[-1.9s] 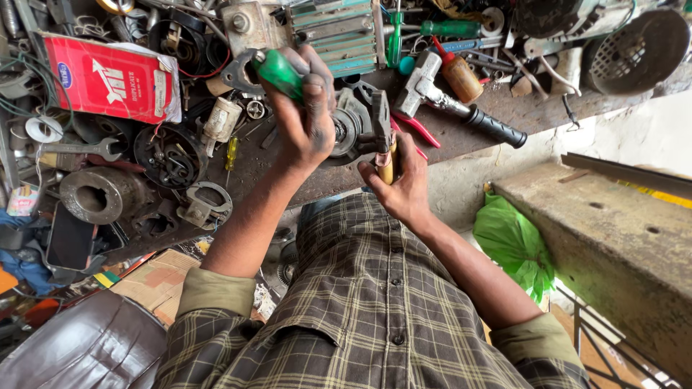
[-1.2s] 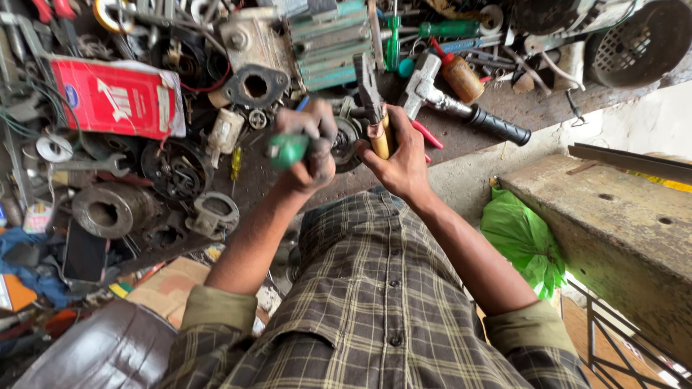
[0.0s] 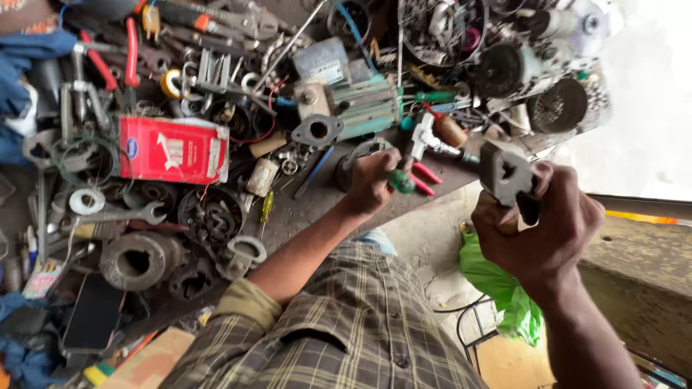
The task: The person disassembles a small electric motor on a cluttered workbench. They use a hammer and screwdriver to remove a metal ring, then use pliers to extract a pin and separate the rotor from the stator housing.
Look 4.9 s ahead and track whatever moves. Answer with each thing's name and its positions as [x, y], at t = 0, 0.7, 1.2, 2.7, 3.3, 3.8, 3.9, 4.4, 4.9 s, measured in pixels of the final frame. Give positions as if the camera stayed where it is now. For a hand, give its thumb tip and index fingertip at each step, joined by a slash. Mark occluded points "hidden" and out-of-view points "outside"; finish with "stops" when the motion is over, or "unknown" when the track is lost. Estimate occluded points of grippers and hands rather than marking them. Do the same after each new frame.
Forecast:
green-handled screwdriver: [396, 178] [397, 178] [423, 190] [472, 193] [357, 188] [429, 256] [438, 244] [447, 203] [448, 205]
yellow-handled pliers: [517, 189] [488, 202] [535, 250] [553, 224] [433, 174] [467, 200] [477, 218] [486, 257] [490, 242]
left hand: [405, 162]/[406, 163] [405, 163]/[399, 148] [431, 180]/[417, 175] [482, 181]/[470, 172] [361, 187]/[353, 151] [450, 244]/[434, 233] [457, 235]/[438, 221] [461, 210]/[443, 185] [458, 200]/[443, 185]
right hand: [501, 189]/[533, 185] [466, 209]/[475, 195] [491, 246]/[516, 248] [487, 218]/[519, 201] [399, 183]/[417, 176] [471, 196]/[453, 189] [468, 219]/[462, 212] [446, 265]/[469, 250] [455, 253]/[480, 240]

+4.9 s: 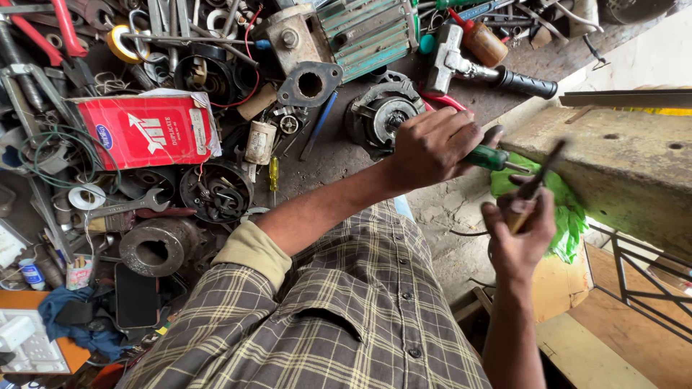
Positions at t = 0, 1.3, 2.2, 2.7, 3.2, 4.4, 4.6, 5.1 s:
green-handled screwdriver: [479, 156] [469, 212] [387, 28] [389, 50] [436, 105] [442, 113] [442, 124] [449, 115]
yellow-handled pliers: [530, 191] [435, 128] [480, 159] [445, 154] [565, 138] [684, 176] [594, 145] [529, 128]
left hand: [492, 148]/[472, 130] [485, 190]/[468, 184] [386, 47]/[402, 33] [378, 68]/[399, 58] [460, 122]/[442, 98] [462, 123]/[445, 94] stops
right hand: [487, 207]/[517, 189] [421, 154]/[426, 147] [451, 184]/[472, 159] [425, 183]/[451, 155] [518, 177]/[557, 135] [527, 170]/[562, 128] [527, 168]/[562, 123] [530, 173]/[554, 135]

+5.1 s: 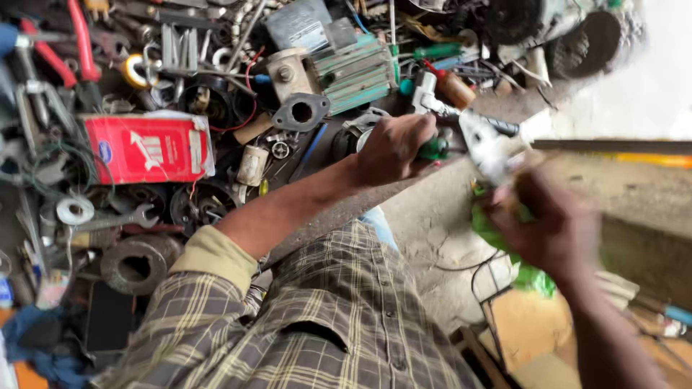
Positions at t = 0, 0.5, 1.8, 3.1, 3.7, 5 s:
green-handled screwdriver: [430, 149] [442, 146] [453, 157] [453, 176] [452, 190] [448, 191]
yellow-handled pliers: [500, 162] [580, 205] [547, 211] [541, 219] [504, 228] [567, 292]
left hand: [443, 152]/[431, 130] [449, 154]/[436, 139] [454, 157]/[444, 145] [448, 169]/[447, 162] [451, 170]/[446, 166] [445, 178]/[436, 173]
right hand: [503, 201]/[521, 168] [491, 212]/[512, 171] [480, 215]/[490, 207] [477, 210]/[494, 197] [456, 244]/[473, 234] [449, 246]/[462, 234]

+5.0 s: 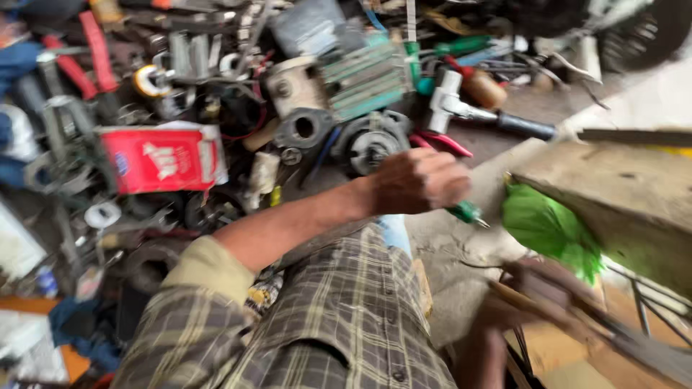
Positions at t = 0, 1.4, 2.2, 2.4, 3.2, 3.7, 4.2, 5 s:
green-handled screwdriver: [460, 210] [335, 179] [364, 174] [362, 185] [393, 249] [381, 259] [373, 289] [364, 199]
yellow-handled pliers: [589, 322] [436, 163] [425, 159] [422, 160] [440, 178] stops
round motor end housing with rotor: [374, 146] [374, 146] [381, 146] [388, 154] [449, 237] [444, 262] [419, 256] [380, 169]
left hand: [457, 195]/[448, 189] [359, 159]/[344, 158] [397, 175]/[367, 123] [405, 187]/[367, 127] [454, 302]/[442, 197] [433, 321]/[436, 221] [433, 326]/[426, 233] [404, 202]/[373, 149]
right hand: [465, 258]/[481, 246] [435, 188]/[448, 157] [421, 183]/[436, 150] [417, 175]/[433, 142] [418, 268]/[419, 199] [481, 263]/[427, 203] [439, 258]/[435, 203] [429, 182]/[429, 169]

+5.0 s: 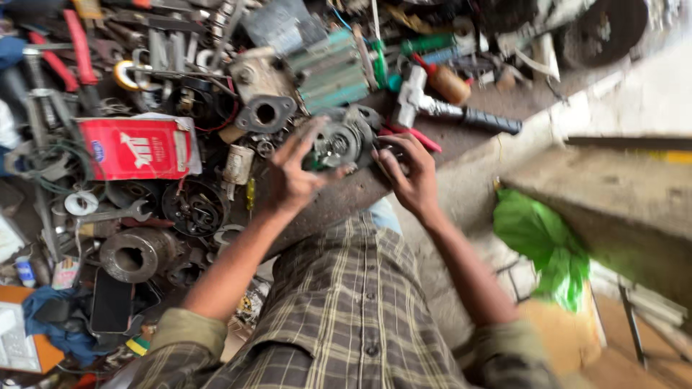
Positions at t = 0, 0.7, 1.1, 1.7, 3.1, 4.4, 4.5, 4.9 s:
green-handled screwdriver: [316, 162] [314, 165] [327, 202] [418, 208] [434, 186] [427, 185] [420, 184] [428, 179]
yellow-handled pliers: [398, 155] [398, 155] [398, 155] [398, 155] [394, 138] [490, 254] [457, 228] [583, 331]
round motor end housing with rotor: [339, 142] [340, 138] [348, 158] [336, 132] stops
left hand: [354, 167]/[323, 115] [340, 164]/[314, 125] [344, 193]/[324, 185] [437, 201]/[430, 192] [445, 174]/[434, 165] [430, 168]/[423, 159] [433, 160]/[423, 151] [434, 161]/[417, 161]
right hand: [382, 152]/[383, 140] [334, 179]/[364, 119] [371, 190]/[345, 130] [417, 200]/[425, 181] [393, 179]/[405, 153] [460, 241]/[474, 234] [450, 235]/[467, 223] [471, 245]/[511, 229]

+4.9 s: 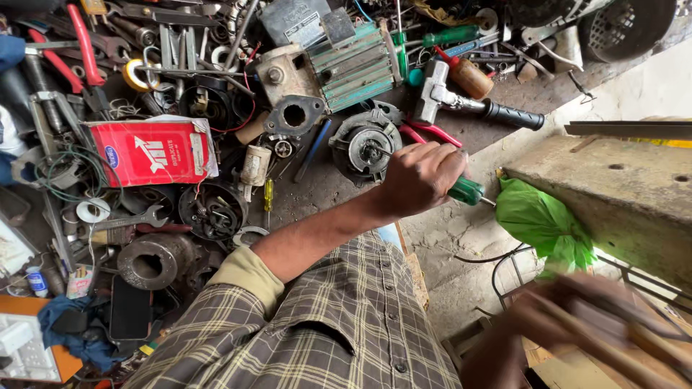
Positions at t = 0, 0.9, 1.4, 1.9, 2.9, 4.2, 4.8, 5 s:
green-handled screwdriver: [457, 188] [458, 178] [457, 180] [452, 188] [385, 245] [372, 182] [464, 223] [465, 207]
yellow-handled pliers: [616, 335] [633, 253] [632, 250] [648, 295] [569, 248] [490, 137] [505, 197] [505, 212]
left hand: [463, 171]/[446, 170] [462, 158]/[454, 156] [459, 162]/[457, 153] [455, 162]/[447, 161] [423, 221]/[392, 224] [386, 175]/[369, 155] [488, 208]/[461, 199] [489, 197]/[461, 180]
right hand: [493, 250]/[534, 234] [517, 243]/[563, 224] [541, 265]/[569, 244] [594, 277]/[601, 272] [504, 256]/[552, 236] [445, 179]/[460, 163] [468, 224]/[477, 208] [462, 238]/[478, 224]

